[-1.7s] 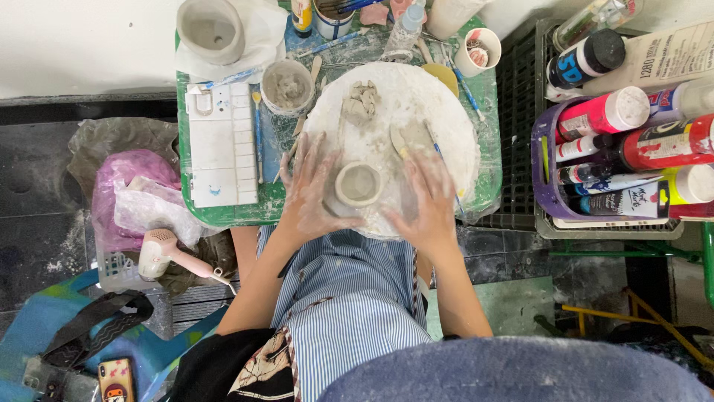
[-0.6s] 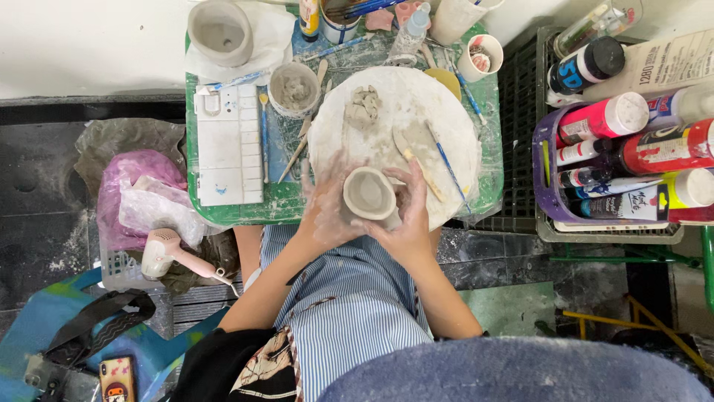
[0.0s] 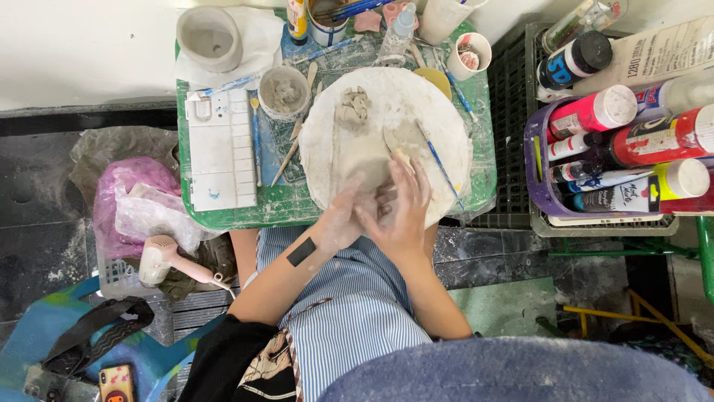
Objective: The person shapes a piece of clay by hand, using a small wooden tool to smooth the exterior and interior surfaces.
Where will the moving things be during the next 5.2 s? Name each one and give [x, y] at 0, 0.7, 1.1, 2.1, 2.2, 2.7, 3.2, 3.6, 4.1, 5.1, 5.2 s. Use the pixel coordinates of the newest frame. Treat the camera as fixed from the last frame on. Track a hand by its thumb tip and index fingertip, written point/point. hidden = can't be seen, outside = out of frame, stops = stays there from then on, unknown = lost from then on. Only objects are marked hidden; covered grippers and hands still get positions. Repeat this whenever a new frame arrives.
small gray clay cup: [371, 184] [352, 145] [353, 156] [348, 183] [350, 183] [363, 191] [362, 197] [362, 203] [361, 193] stops
left hand: [363, 174]/[394, 171] [358, 190]/[338, 118] [361, 192]/[349, 125] [347, 208]/[353, 153] [349, 212]/[352, 151] [363, 224]/[362, 164] [353, 206]/[366, 170] [364, 214]/[375, 181] [358, 203]/[370, 172] [354, 199]/[363, 167] [349, 197]/[363, 167]
right hand: [358, 207]/[395, 163] [356, 174]/[386, 124] [377, 175]/[396, 136] [370, 206]/[383, 167] [370, 207]/[382, 166] [386, 216]/[390, 167] [380, 204]/[373, 175] [376, 203]/[372, 187] [392, 201]/[394, 183] [393, 216]/[377, 181] [403, 208]/[391, 177]

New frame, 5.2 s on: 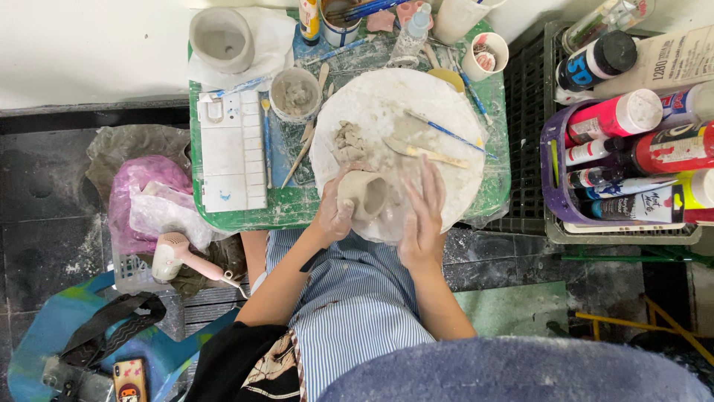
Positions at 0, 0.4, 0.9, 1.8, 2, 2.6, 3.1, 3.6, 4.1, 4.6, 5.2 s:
small gray clay cup: [364, 194] [363, 195] [375, 199] [384, 202] [379, 199] [334, 196] [275, 190] [272, 185] [279, 181] [286, 165] [301, 165]
flat wooden modeling tool: [426, 153] [426, 153] [426, 153] [426, 153] [426, 153] [422, 156] [371, 90] [291, 102] [288, 107] [285, 115] [326, 142]
left hand: [353, 202]/[369, 171] [356, 206]/[370, 171] [393, 228]/[378, 173] [402, 232]/[394, 173] [397, 218]/[384, 169] [359, 207]/[333, 167] [307, 192]/[265, 161] [301, 189]/[264, 160] [307, 188]/[274, 160] [313, 174]/[282, 144] [331, 173]/[295, 139]
right hand: [407, 214]/[396, 182] [399, 222]/[379, 182] [405, 211]/[403, 183] [411, 214]/[393, 198] [409, 202]/[415, 184] [438, 183]/[438, 159] [395, 116]/[399, 98] [310, 108]/[313, 106] [313, 99]/[312, 97] [311, 111]/[308, 108] [378, 152]/[370, 138]

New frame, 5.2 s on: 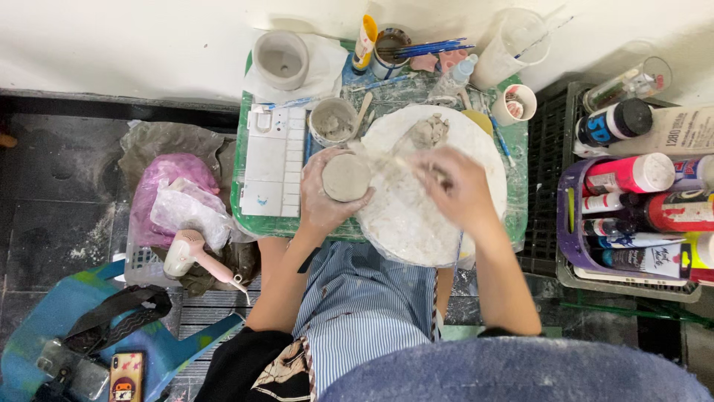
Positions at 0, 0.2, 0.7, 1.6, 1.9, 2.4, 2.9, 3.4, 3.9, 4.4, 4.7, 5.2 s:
small gray clay cup: [346, 178] [378, 187] [406, 201] [406, 208] [402, 210] [396, 207] [396, 205] [399, 203] [393, 198] [392, 195] [390, 194] [383, 196]
flat wooden modeling tool: [390, 161] [398, 204] [415, 225] [425, 236] [452, 219] [446, 222] [437, 218] [419, 213] [428, 220] [422, 239] [432, 221] [443, 199]
left hand: [371, 189]/[344, 154] [398, 205]/[378, 161] [419, 228]/[407, 179] [418, 234]/[410, 184] [415, 231]/[409, 186] [411, 226]/[401, 181] [408, 227]/[399, 180] [411, 219]/[387, 167] [410, 222]/[356, 146] [416, 214]/[351, 144] [412, 214]/[350, 145] [405, 213]/[353, 149]
right hand: [420, 176]/[414, 162] [428, 230]/[423, 221] [439, 249]/[440, 242] [444, 250]/[442, 238] [471, 238]/[468, 228] [463, 236]/[461, 227] [452, 232]/[449, 223] [432, 237]/[431, 228] [445, 242]/[444, 233] [438, 255]/[440, 247] [441, 244]/[444, 235] [451, 224]/[454, 208]

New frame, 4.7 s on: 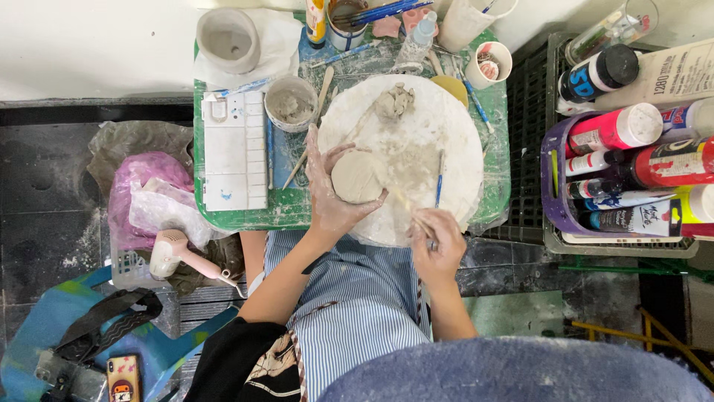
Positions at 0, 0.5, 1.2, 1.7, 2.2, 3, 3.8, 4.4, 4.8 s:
small gray clay cup: [358, 178] [352, 180] [312, 182] [355, 182] [356, 189] [327, 193] [360, 189] [373, 194] [375, 193]
flat wooden modeling tool: [404, 201] [412, 177] [322, 92] stops
left hand: [384, 196]/[309, 130] [378, 195]/[312, 134] [344, 188]/[262, 140] [361, 219]/[327, 136] [355, 228]/[325, 145] [342, 221]/[295, 151] [323, 170]/[373, 167] [340, 173]/[384, 175] [339, 173]/[385, 175]
right hand: [418, 223]/[420, 214] [426, 202]/[428, 185] [361, 138]/[349, 103] [373, 228]/[371, 188] [374, 224]/[372, 190] [349, 140]/[326, 107] [374, 217]/[374, 175] [376, 229]/[375, 194] [387, 217]/[398, 181]

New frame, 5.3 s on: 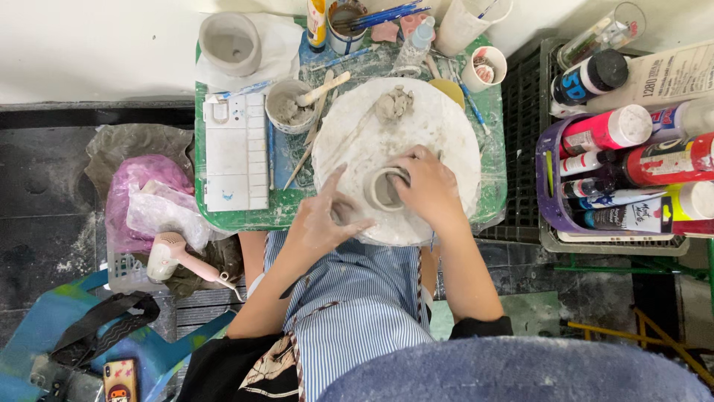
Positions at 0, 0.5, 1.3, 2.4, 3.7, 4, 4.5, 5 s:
small gray clay cup: [388, 189] [392, 190] [412, 187] [415, 191] [399, 188] [390, 186] [384, 185] [382, 183]
left hand: [372, 230]/[344, 171] [397, 217]/[381, 152] [397, 227]/[379, 160] [394, 210]/[409, 186] [381, 215]/[380, 199] [381, 216]/[379, 199] [376, 214]/[378, 200] [380, 225]/[371, 159]
right hand: [395, 180]/[389, 163] [404, 216]/[427, 177] [416, 222]/[462, 176] [418, 221]/[423, 198] [419, 215]/[414, 197] [419, 206]/[412, 194] [404, 209]/[398, 196] [385, 180]/[389, 154]

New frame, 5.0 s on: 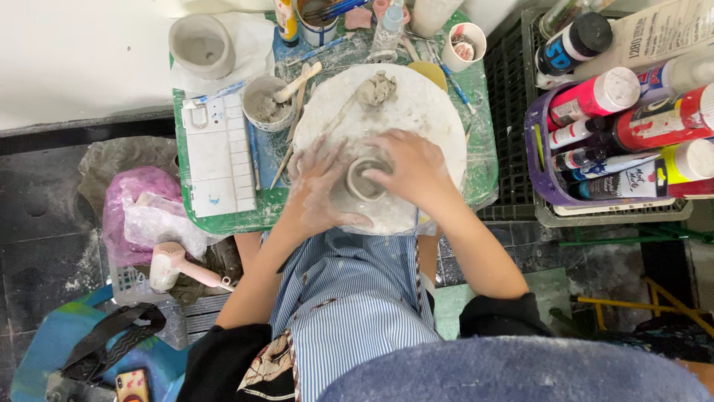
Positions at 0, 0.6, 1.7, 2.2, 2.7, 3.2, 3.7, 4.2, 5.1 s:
small gray clay cup: [367, 179] [367, 185] [369, 184] [371, 183] [383, 186] [391, 186] [393, 184] [393, 185] [407, 182]
left hand: [369, 222]/[353, 156] [377, 212]/[357, 168] [376, 220]/[351, 161] [354, 209]/[356, 161] [370, 220]/[365, 158] [378, 227]/[368, 168] [379, 228]/[368, 169] [376, 223]/[369, 168] [391, 238]/[366, 170]
right hand: [369, 175]/[371, 148] [363, 171]/[355, 168] [366, 182]/[338, 159] [370, 186]/[373, 167] [366, 207]/[382, 192] [378, 209]/[398, 197] [374, 205]/[393, 197] [378, 212]/[399, 191] [390, 197]/[399, 195]

